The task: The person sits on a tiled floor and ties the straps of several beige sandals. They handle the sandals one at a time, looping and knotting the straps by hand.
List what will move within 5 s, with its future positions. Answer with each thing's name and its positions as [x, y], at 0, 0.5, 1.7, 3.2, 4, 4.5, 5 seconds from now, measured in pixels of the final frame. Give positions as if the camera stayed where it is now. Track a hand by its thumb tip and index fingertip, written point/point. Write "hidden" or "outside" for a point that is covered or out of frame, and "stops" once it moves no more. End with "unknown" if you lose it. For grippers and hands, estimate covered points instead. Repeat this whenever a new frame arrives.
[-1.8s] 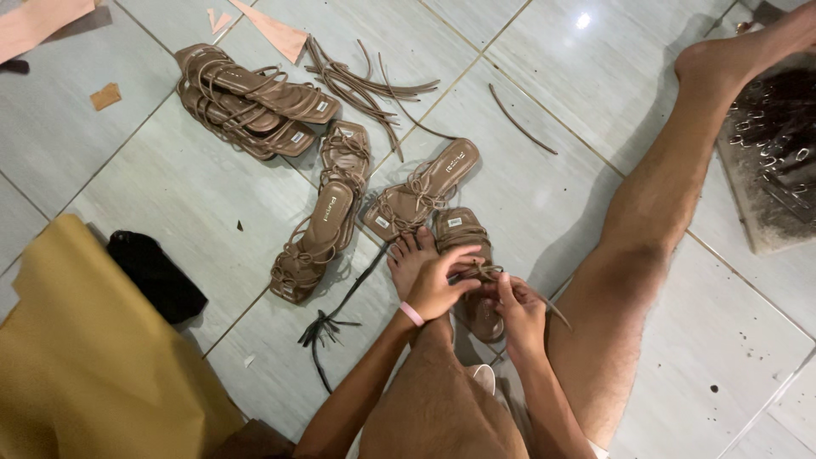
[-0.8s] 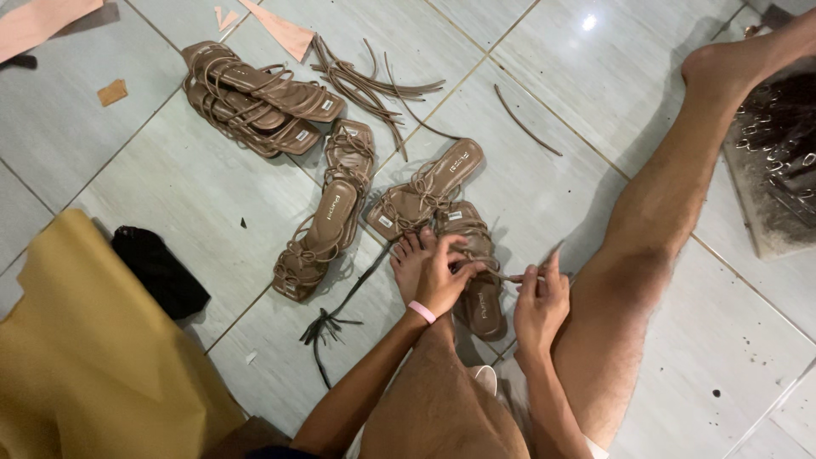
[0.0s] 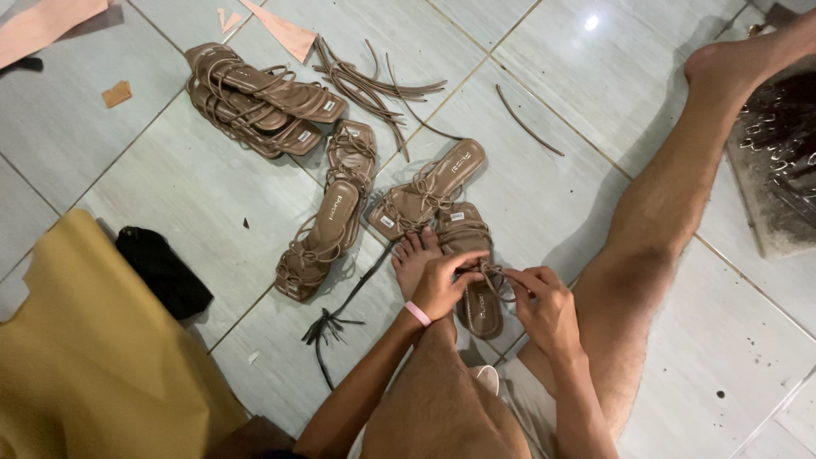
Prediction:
right hand: [515, 282]/[508, 268] [513, 279]/[504, 267] [513, 278]/[508, 271] [490, 271]/[488, 271] [511, 274]/[505, 275] [510, 269]/[506, 260] [497, 272]/[493, 260]

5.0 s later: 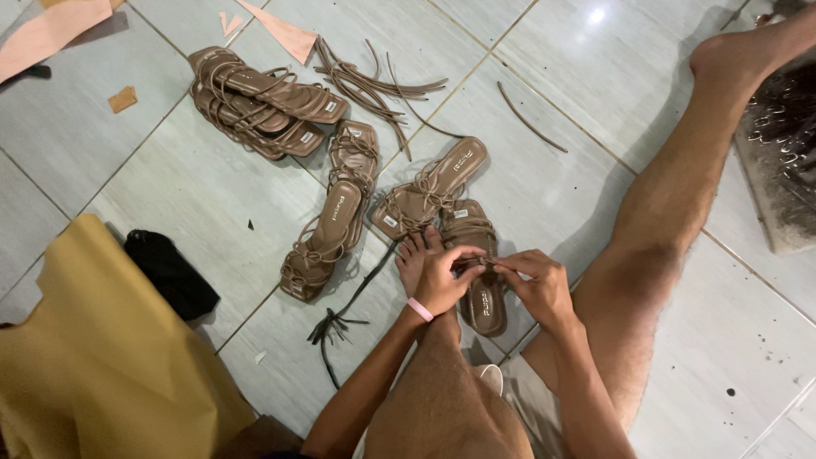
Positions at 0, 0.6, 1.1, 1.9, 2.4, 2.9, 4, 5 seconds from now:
beige strappy sandal: [474, 266] [481, 267] [496, 252] [496, 246] [494, 244] [497, 247] [500, 259] [500, 260]
left hand: [483, 271]/[481, 252] [485, 259]/[492, 260] [499, 257]/[511, 251] [486, 233]/[508, 235] [490, 240]/[502, 238] [498, 251]/[511, 236] [500, 253]/[493, 224] [508, 260]/[511, 237]
right hand: [500, 269]/[496, 257] [519, 262]/[517, 251] [540, 245]/[539, 228] [500, 265]/[509, 260] [524, 292]/[529, 289] [543, 279]/[534, 265] [539, 266]/[556, 259] [522, 274]/[527, 262]

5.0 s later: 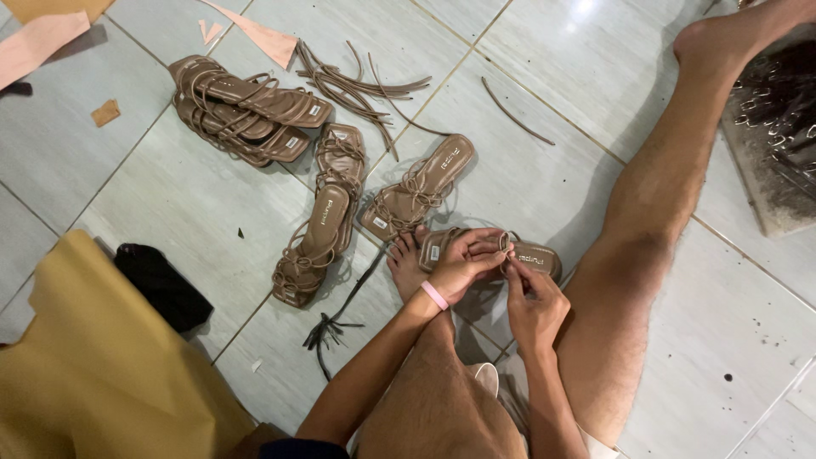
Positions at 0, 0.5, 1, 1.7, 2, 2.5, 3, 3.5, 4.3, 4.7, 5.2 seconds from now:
beige strappy sandal: [491, 256] [490, 256] [486, 262] [475, 272] [473, 273] [476, 271] stops
left hand: [499, 256]/[502, 233] [502, 261]/[505, 241] [497, 262]/[501, 256] [476, 248]/[479, 245] [475, 268]/[474, 259] [468, 261]/[467, 258] [471, 263]/[466, 258] [472, 255]/[469, 257] stops
right hand: [513, 269]/[518, 257] [512, 263]/[529, 257] [520, 263]/[524, 248] [512, 268]/[512, 256] [481, 273]/[482, 254] [477, 269]/[481, 254] [478, 271]/[476, 250] [473, 267]/[475, 253] [483, 277]/[484, 251] [478, 269]/[482, 253] [477, 274]/[485, 260]

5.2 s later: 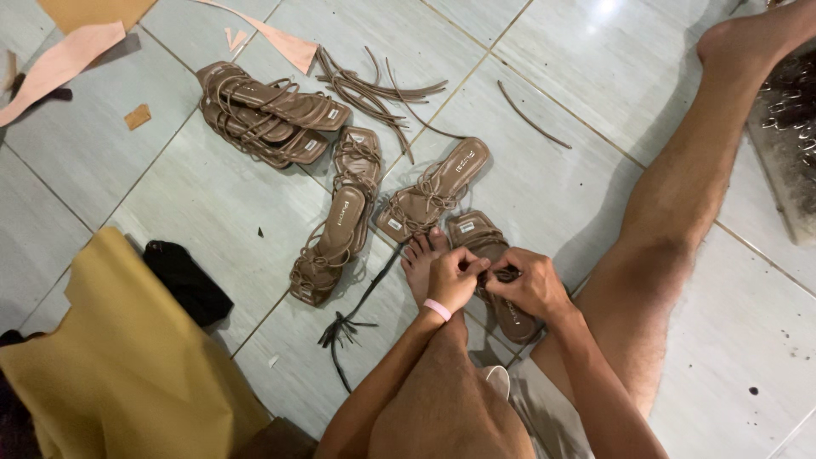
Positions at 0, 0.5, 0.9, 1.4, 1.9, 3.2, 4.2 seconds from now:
left hand: [485, 259]/[477, 265] [502, 285]/[498, 254] [500, 277]/[494, 263] [490, 273]/[490, 267] [491, 264]/[487, 261] [497, 268]/[489, 267] [494, 272]/[479, 273]
right hand: [490, 280]/[499, 267] [512, 289]/[516, 273] [514, 283]/[508, 271] [515, 287]/[507, 274] [493, 282]/[499, 263] [493, 285]/[493, 267] [495, 287]/[496, 271]

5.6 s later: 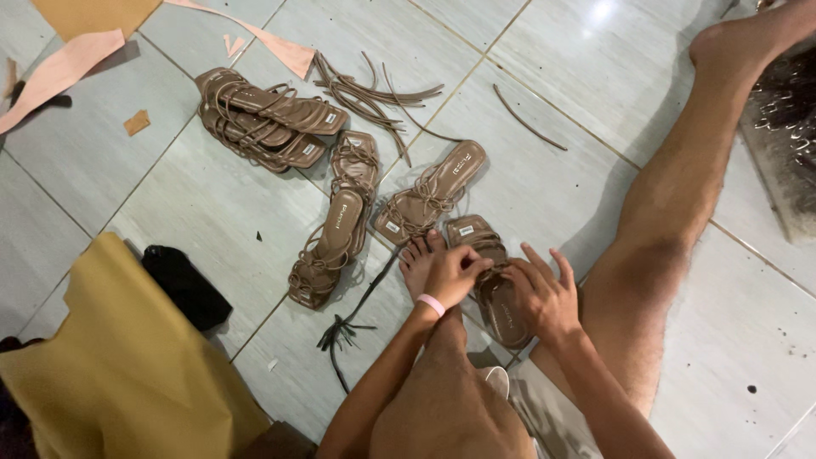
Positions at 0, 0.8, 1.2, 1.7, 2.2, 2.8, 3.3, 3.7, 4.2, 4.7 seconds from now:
left hand: [491, 264]/[480, 266] [491, 270]/[490, 263] [486, 285]/[491, 253] [490, 291]/[491, 256] [499, 289]/[492, 264] [501, 291]/[493, 270] [479, 302]/[490, 252] [482, 303]/[489, 253] [491, 314]/[496, 278] [488, 313]/[494, 268]
right hand: [521, 280]/[510, 272] [515, 282]/[506, 272] [515, 270]/[508, 254] [513, 273]/[504, 259] [510, 273]/[504, 263] [509, 276]/[504, 270] [522, 273]/[520, 264] [512, 285]/[516, 278] stops

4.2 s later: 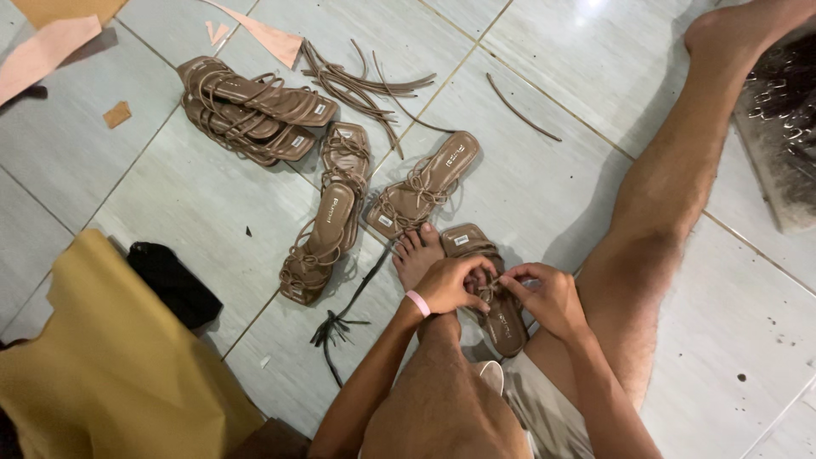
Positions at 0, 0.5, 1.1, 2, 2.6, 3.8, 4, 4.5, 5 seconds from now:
beige strappy sandal: [485, 288] [485, 289] [485, 288] [485, 288] [487, 286] [510, 271] [501, 240] [493, 256] [501, 148]
left hand: [488, 309]/[493, 273] [485, 308]/[491, 263] [495, 301]/[494, 263] [489, 291]/[486, 258] [479, 287]/[482, 271] [496, 262]/[500, 237] [497, 244]/[494, 228] [483, 212]/[486, 205] [499, 117]/[503, 114]
right hand: [507, 281]/[509, 273] [509, 278]/[510, 268] [508, 282]/[510, 273] [504, 279]/[503, 271] [515, 275]/[515, 264] outside outside [615, 365]/[643, 357] [726, 256]/[765, 236]

